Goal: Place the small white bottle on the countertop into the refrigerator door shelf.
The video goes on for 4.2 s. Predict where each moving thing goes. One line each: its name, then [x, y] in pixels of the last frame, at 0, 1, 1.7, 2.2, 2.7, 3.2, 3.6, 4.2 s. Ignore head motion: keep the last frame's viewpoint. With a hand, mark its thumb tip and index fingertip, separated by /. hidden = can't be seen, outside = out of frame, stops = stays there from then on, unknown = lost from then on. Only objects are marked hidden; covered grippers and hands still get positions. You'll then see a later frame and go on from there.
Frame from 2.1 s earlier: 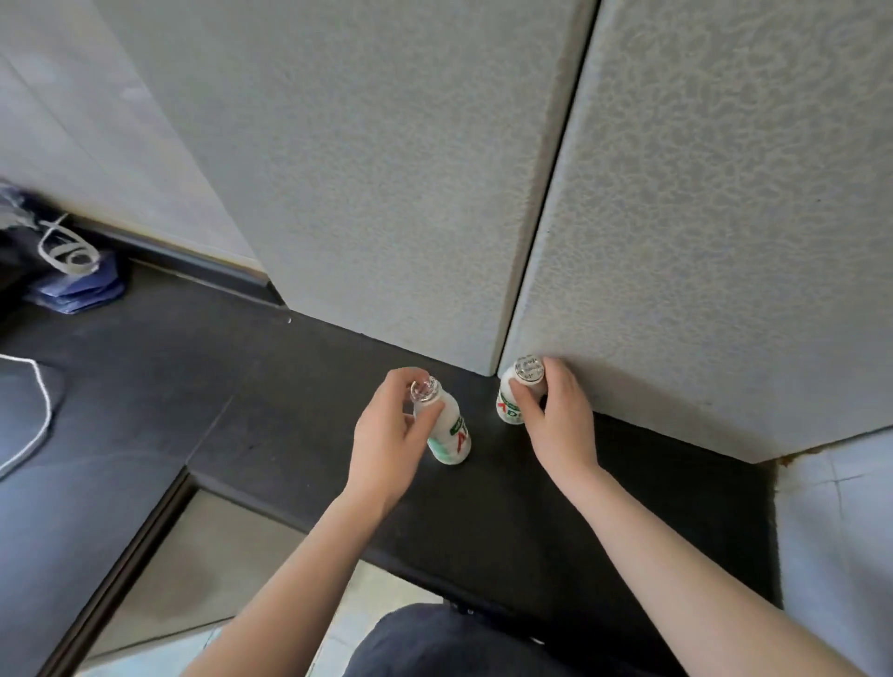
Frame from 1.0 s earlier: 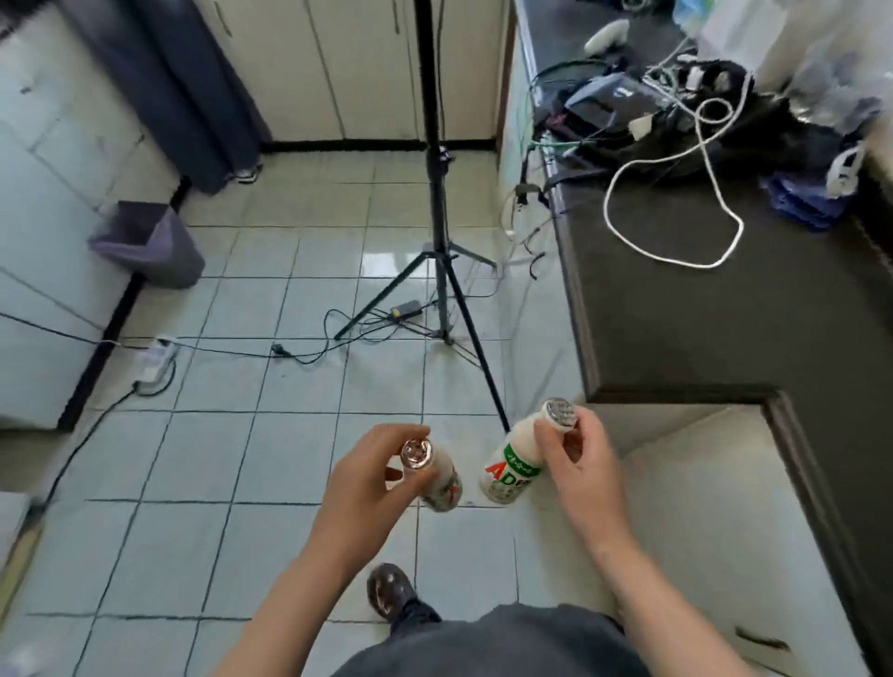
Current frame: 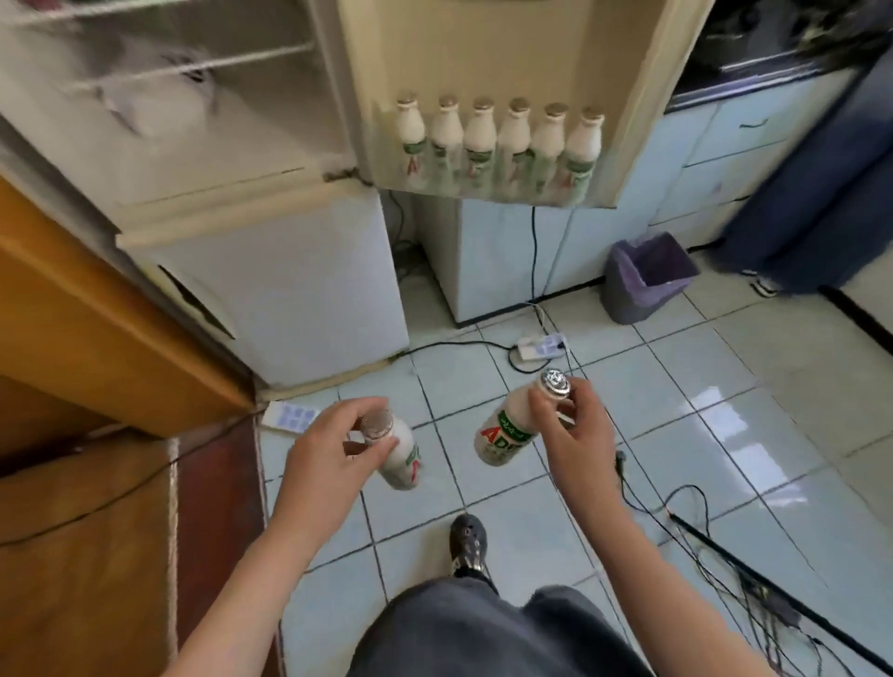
small white AD milk bottle: [395, 449] outside [409, 75] [409, 92] [406, 87] stops
small white AD milk bottle: [519, 419] [445, 32] [453, 74] [455, 102] [443, 78] [437, 70] stops
small white AD milk bottle: [410, 137] [410, 137] [410, 137] [410, 137] [410, 137] [403, 127] [380, 120] [375, 108]
left hand: [392, 440]/[391, 401] outside [408, 67]/[425, 51] [405, 83]/[424, 72] outside outside outside outside
right hand: [535, 390]/[540, 379] [469, 7]/[474, 0] [448, 54]/[466, 49] [448, 99]/[463, 85] [448, 58]/[451, 47] [390, 91]/[384, 80] [363, 92]/[374, 83] [400, 46]/[406, 42]

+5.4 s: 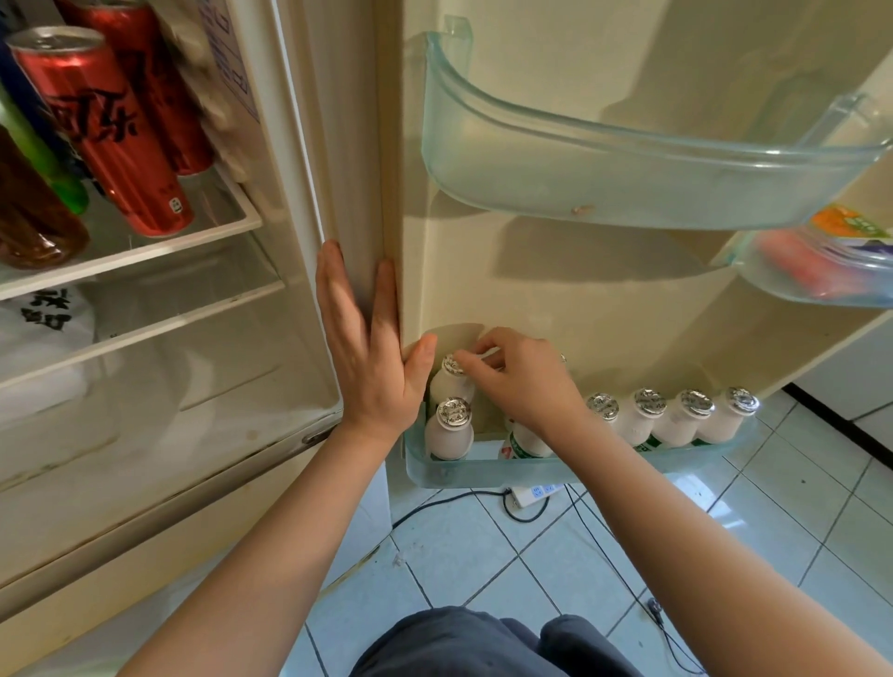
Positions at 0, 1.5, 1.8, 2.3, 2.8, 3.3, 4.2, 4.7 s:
small white AD milk bottle: [545, 376] [545, 376] [538, 387] [508, 377] [496, 378] stops
small white AD milk bottle: [529, 438] [499, 429] stops
small white AD milk bottle: [599, 412] [599, 412] [599, 412] [599, 412] [599, 412] [599, 412] [570, 425] [548, 430]
right hand: [456, 350]/[472, 346] [499, 387]/[501, 372] [543, 353]/[551, 331] [496, 360]/[508, 341] [481, 361]/[494, 342] [526, 365]/[531, 349] [552, 407]/[559, 374] [536, 415]/[547, 383]

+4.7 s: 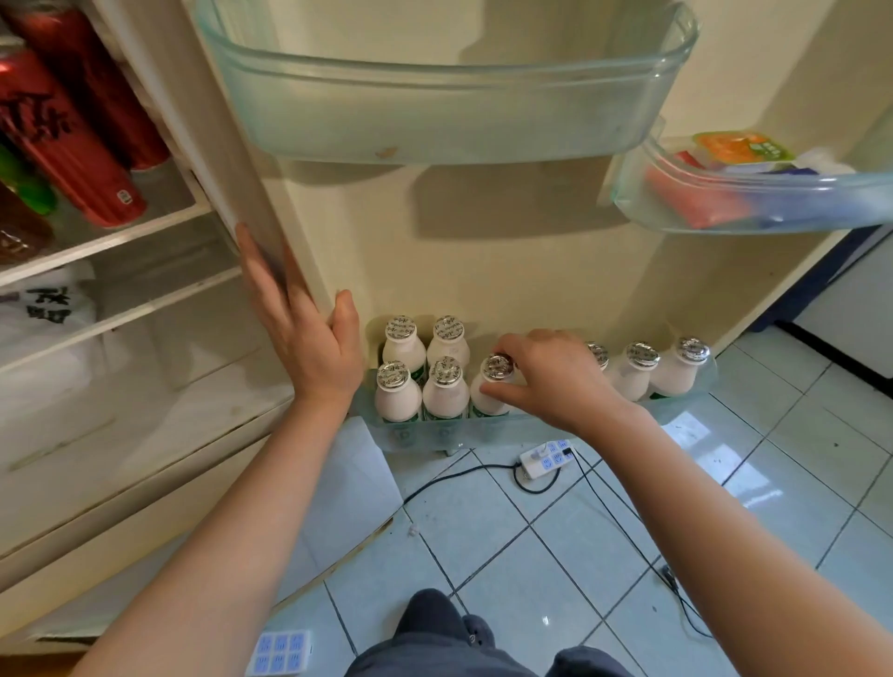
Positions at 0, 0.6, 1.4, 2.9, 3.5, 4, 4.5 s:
small white AD milk bottle: [596, 359] [570, 381] [516, 349] [493, 339] stops
small white AD milk bottle: [632, 373] [632, 373] [632, 373] hidden [616, 380] [555, 383] [544, 384]
right hand: [476, 374]/[491, 343] [557, 326]/[560, 312] [503, 317]/[514, 310] [562, 296]/[562, 301] [641, 357]/[625, 325] [560, 371]/[536, 350] [537, 371]/[534, 349]

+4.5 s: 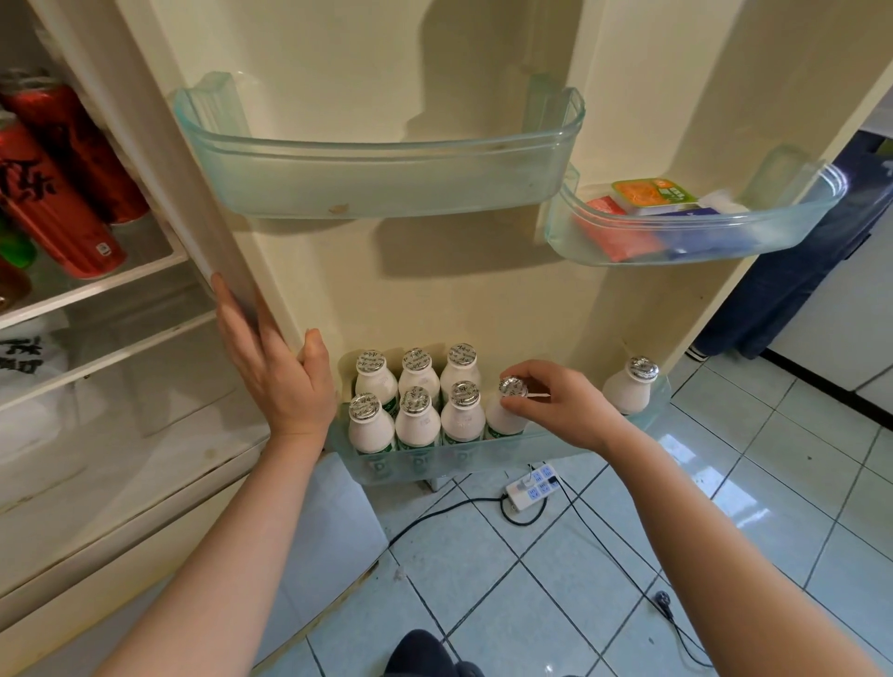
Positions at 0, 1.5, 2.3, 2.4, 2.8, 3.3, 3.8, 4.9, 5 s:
small white AD milk bottle: [629, 387] [539, 382] [501, 365] [501, 364] [480, 367] [435, 373] hidden hidden hidden
red Coca-Cola can: [47, 200] [47, 200] [47, 200] [47, 200] [47, 200] [47, 200] [47, 200] [95, 188] [102, 190]
left hand: [308, 321]/[266, 285] [309, 326]/[272, 287] [310, 326]/[266, 283] [311, 327]/[268, 285] [293, 332]/[279, 302] [11, 374]/[37, 361] outside outside outside
right hand: [501, 397]/[498, 377] [520, 358]/[544, 349] [486, 358]/[506, 341] [484, 356]/[506, 339] [458, 334]/[456, 313] [186, 346]/[164, 331] outside/[11, 147] [68, 222]/[108, 162] [70, 222]/[114, 168]

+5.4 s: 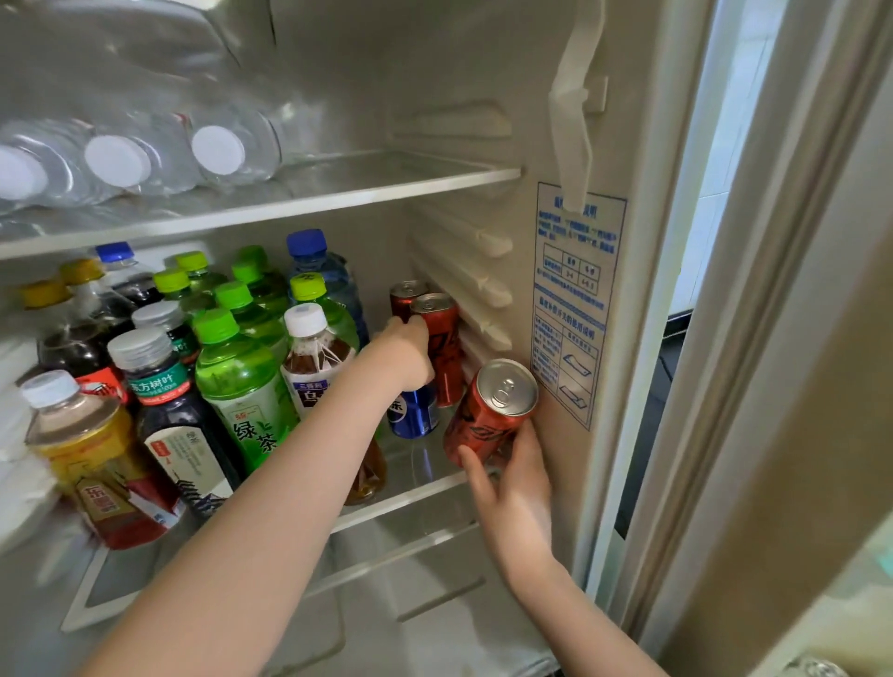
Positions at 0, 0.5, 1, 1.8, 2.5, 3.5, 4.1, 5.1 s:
red Coca-Cola can: [491, 413] [495, 416] [452, 390] [439, 381] stops
red Coca-Cola can: [406, 300] [406, 300] [406, 300] [406, 300] [406, 300] [405, 311] [394, 325] [389, 305]
blue Pepsi can: [412, 402] [422, 407] [346, 480] [203, 511] [209, 506] stops
left hand: [424, 370]/[414, 328] [423, 389]/[430, 333] [338, 488]/[371, 407] [202, 509]/[218, 426] [324, 332]/[334, 298] [407, 296]/[419, 294] [402, 300]/[398, 298] [374, 287]/[397, 278]
right hand: [461, 443]/[502, 399] [463, 447]/[505, 403] [442, 423]/[468, 363] [431, 421]/[454, 370] [438, 442]/[455, 397] [447, 447]/[453, 415] [444, 449]/[453, 413] [442, 422]/[457, 412]

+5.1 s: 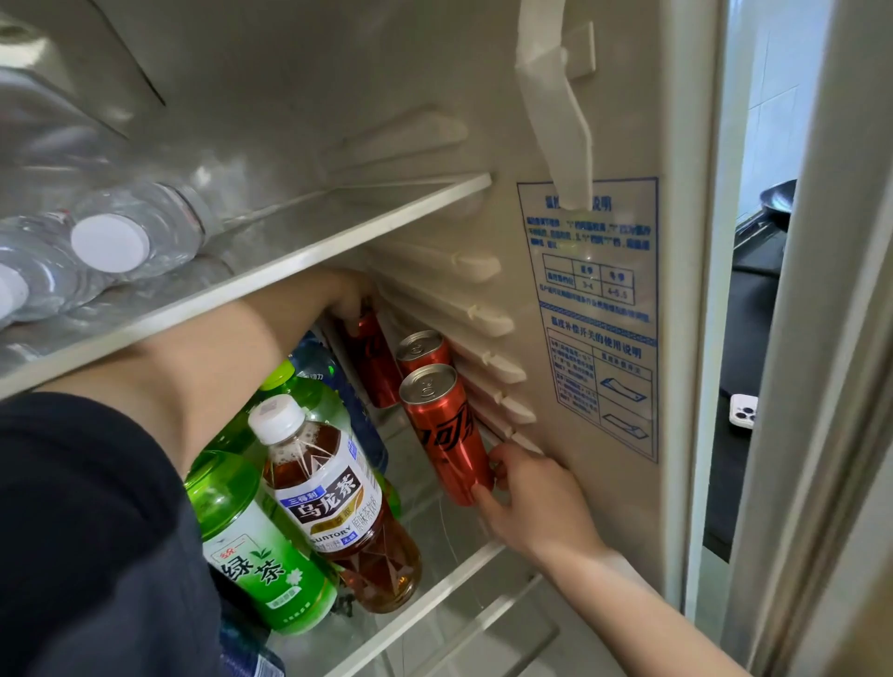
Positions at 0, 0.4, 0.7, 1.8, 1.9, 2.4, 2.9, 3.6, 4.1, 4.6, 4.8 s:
red Coca-Cola can: [449, 433] [450, 432] [450, 436] [440, 425] [434, 421] [411, 403] [404, 398] [394, 405] stops
red Coca-Cola can: [424, 355] [424, 355] [426, 357] [386, 366] [384, 360] [370, 344] stops
red Coca-Cola can: [371, 355] [352, 332] stops
blue Pepsi can: [248, 652] [248, 652] [248, 652] [248, 652] [248, 652] [248, 652] [248, 652] [194, 671] outside [471, 464] [455, 445]
left hand: [350, 340]/[372, 323] [383, 337]/[381, 309] [424, 338]/[425, 335] [377, 355]/[372, 342] [378, 355]/[372, 340] [372, 296]/[368, 302] [244, 320]/[267, 306] [260, 639]/[118, 643] outside/[230, 667] [530, 466]/[424, 435] [506, 441]/[411, 421]
right hand: [468, 477]/[481, 459] [432, 486]/[476, 433] [442, 481]/[477, 439] [441, 469]/[467, 429] [438, 465]/[461, 424] [422, 446]/[439, 410] [416, 438]/[434, 407] [434, 478]/[452, 424] [499, 518]/[494, 481] [641, 551]/[604, 529] [642, 558]/[610, 537]

